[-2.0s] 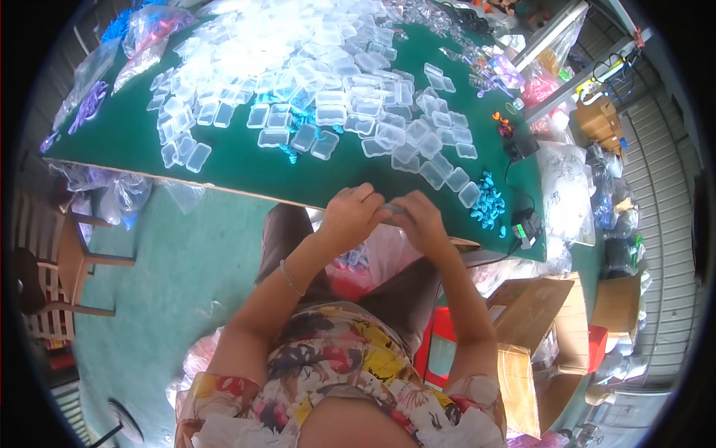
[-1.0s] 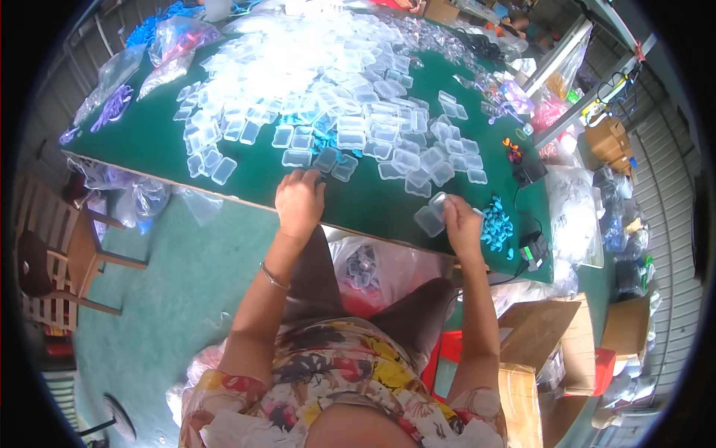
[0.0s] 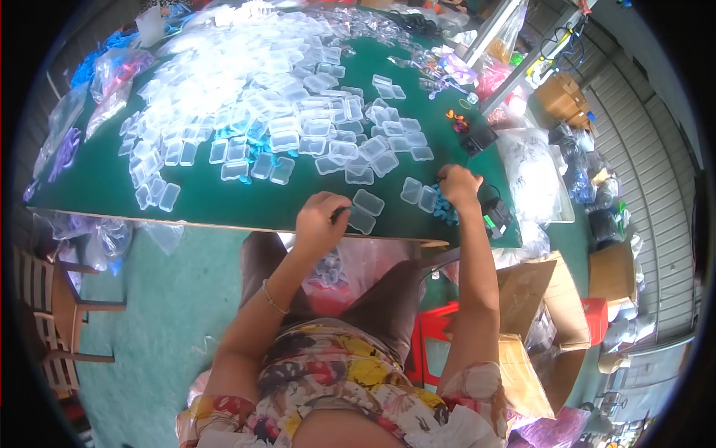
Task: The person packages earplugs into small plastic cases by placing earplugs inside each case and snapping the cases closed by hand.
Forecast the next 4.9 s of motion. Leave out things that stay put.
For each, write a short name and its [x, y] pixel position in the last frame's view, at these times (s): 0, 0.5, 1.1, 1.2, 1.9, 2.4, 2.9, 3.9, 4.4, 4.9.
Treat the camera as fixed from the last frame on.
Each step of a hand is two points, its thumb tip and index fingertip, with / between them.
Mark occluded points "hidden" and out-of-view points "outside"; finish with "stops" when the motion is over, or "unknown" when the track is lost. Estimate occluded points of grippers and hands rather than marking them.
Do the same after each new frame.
clear plastic case: [420, 195] [420, 195] [420, 195] [420, 195] [412, 192] [366, 205] [366, 209] [366, 207] [364, 215] [356, 217]
blue earplug: [336, 214] [349, 219] hidden hidden hidden hidden hidden hidden hidden hidden
blue earplug: hidden hidden hidden hidden hidden hidden [298, 176] [364, 217] hidden hidden
left hand: [346, 212]/[347, 205] [354, 221]/[354, 206] [350, 231]/[350, 208] [351, 231]/[349, 207] [363, 258]/[350, 254] [271, 169]/[275, 155] [288, 178]/[290, 171] [364, 223]/[365, 207] [362, 228]/[357, 200] [353, 226]/[347, 216]
right hand: [447, 184]/[441, 178] [415, 188]/[416, 181] [376, 201]/[379, 189] [373, 203]/[375, 190] [420, 204]/[412, 194] [369, 211]/[369, 205] [399, 197]/[399, 187] [380, 214]/[381, 207] [372, 225]/[371, 205] [363, 217]/[359, 208]

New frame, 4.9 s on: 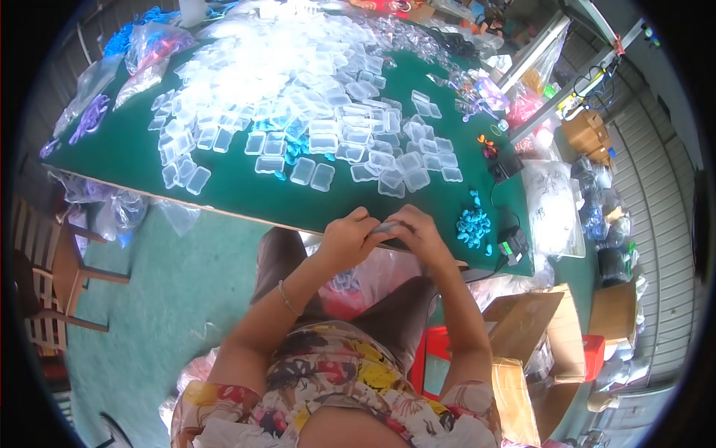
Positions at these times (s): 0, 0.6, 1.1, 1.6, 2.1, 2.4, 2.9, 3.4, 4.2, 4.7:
clear plastic case: [412, 171] [425, 189] [400, 217] [399, 216] [402, 213] [404, 216] [409, 228] hidden hidden hidden
clear plastic case: hidden hidden [416, 175] [416, 175] [416, 175] [416, 175] [416, 175] [415, 176] [408, 213] [408, 213]
left hand: [383, 237]/[379, 226] [335, 181]/[332, 174] [328, 158]/[328, 157] [329, 156]/[329, 153] [405, 228]/[407, 222] [408, 240]/[409, 218] [400, 234]/[403, 217] [384, 273]/[380, 261] [292, 184]/[292, 178] [389, 224]/[394, 219]
right hand: [392, 229]/[390, 220] [440, 191]/[443, 180] [416, 216]/[422, 215] [470, 193]/[472, 189] [424, 232]/[414, 222] [424, 209]/[419, 198] [412, 230]/[413, 217] [413, 204]/[414, 195] [434, 217]/[436, 210] [470, 197]/[473, 193]

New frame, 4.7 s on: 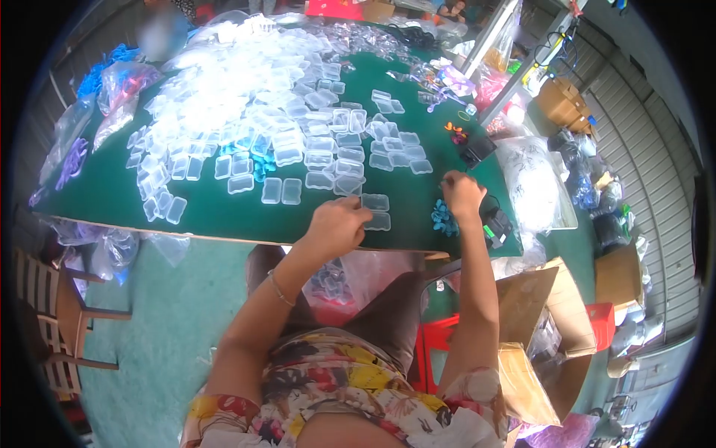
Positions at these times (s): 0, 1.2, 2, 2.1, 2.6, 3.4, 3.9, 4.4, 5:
clear plastic case: [376, 212] [372, 214] [358, 233] hidden hidden hidden hidden hidden hidden
clear plastic case: [349, 177] [349, 177] [349, 177] [346, 179] [371, 212] [379, 221] stops
blue earplug: hidden hidden hidden hidden hidden hidden [401, 214] [381, 232] hidden
left hand: [358, 225]/[362, 220] [369, 237]/[370, 215] [355, 239]/[345, 238] [358, 263]/[347, 257] [263, 171]/[267, 162] [332, 220]/[331, 215] [336, 221]/[337, 216] [345, 216]/[347, 212] [370, 230]/[368, 221]
right hand: [442, 186]/[444, 182] [386, 207]/[388, 194] [359, 221]/[356, 207] [353, 195]/[352, 183] [374, 228]/[375, 224] [441, 201]/[441, 195] [404, 217]/[407, 214] [388, 232]/[392, 230] [392, 211]/[392, 202]

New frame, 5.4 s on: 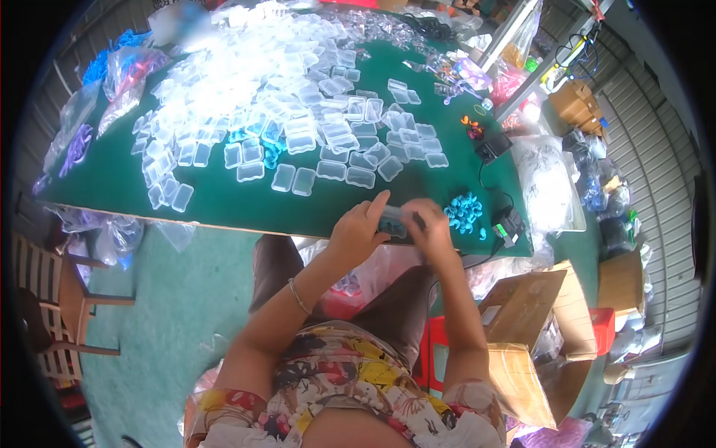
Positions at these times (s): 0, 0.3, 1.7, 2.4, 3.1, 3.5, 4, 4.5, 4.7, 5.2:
clear plastic case: [384, 161] [384, 161] [384, 161] [384, 161] [389, 207] [393, 219] hidden hidden hidden hidden
clear plastic case: [361, 170] [361, 170] [361, 170] [361, 170] [361, 170] [361, 170] [360, 186] [376, 205] stops
left hand: [386, 235]/[385, 206] [381, 233]/[376, 225] [338, 215]/[342, 209] [355, 217]/[354, 210] [385, 230]/[383, 207] [387, 228]/[381, 216] [347, 241]/[338, 236] [276, 159]/[274, 151] [334, 203]/[336, 195] [340, 212]/[338, 205]
right hand: [403, 220]/[405, 207] [391, 234]/[392, 221] [442, 204]/[443, 198] [441, 203]/[445, 196] [397, 201]/[396, 190] [396, 230]/[396, 214] [369, 210]/[370, 201] [385, 228]/[388, 218] [415, 210]/[417, 203] [449, 208]/[449, 203]

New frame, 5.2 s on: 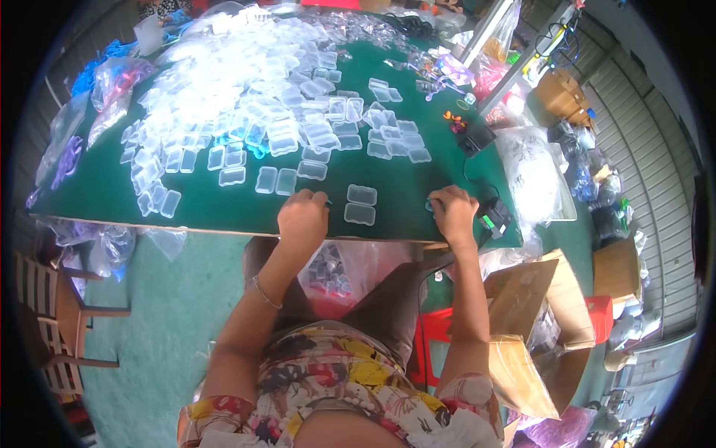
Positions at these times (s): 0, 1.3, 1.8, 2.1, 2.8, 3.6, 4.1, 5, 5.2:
clear plastic case: [360, 205] [360, 208] [348, 226] hidden hidden hidden hidden hidden hidden
clear plastic case: [313, 164] [313, 164] [313, 164] [322, 167] [358, 178] [369, 194] [374, 200] stops
left hand: [323, 211]/[321, 203] [354, 224]/[349, 192] [343, 230]/[333, 227] [337, 252]/[330, 242] [258, 134]/[243, 120] [273, 169]/[268, 152] [242, 187]/[240, 185] [281, 175]/[276, 170] [279, 178]/[280, 171]
right hand: [433, 202]/[433, 196] [372, 208]/[372, 190] [352, 226]/[345, 214] [328, 196]/[326, 182] [352, 207]/[353, 198] [369, 215]/[371, 213] [375, 221]/[378, 219] stops

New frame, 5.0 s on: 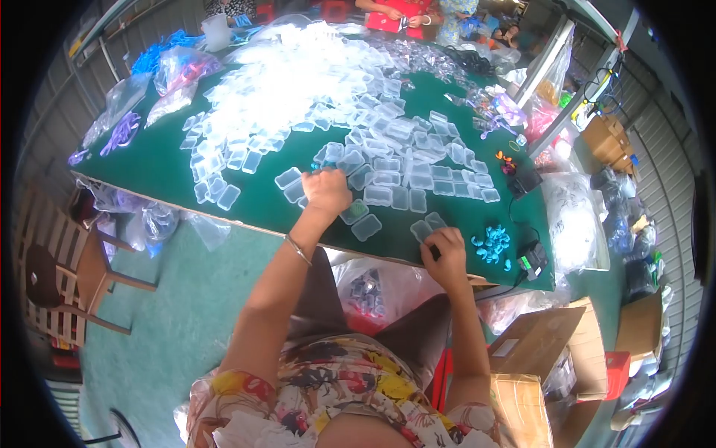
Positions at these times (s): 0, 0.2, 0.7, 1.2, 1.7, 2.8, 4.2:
blue earplug: hidden hidden [344, 182] [406, 229] [419, 225] hidden hidden
left hand: [342, 191]/[337, 186] [340, 194]/[341, 188] [340, 187]/[339, 176] [398, 231]/[403, 220] [416, 228]/[421, 219] [411, 241]/[415, 225] [384, 268]/[382, 257]
right hand: [424, 247]/[429, 246] [424, 247]/[428, 245] [423, 245]/[427, 242] [489, 237]/[489, 230] [476, 242]/[478, 237] [438, 234]/[445, 221] [418, 224]/[417, 215]

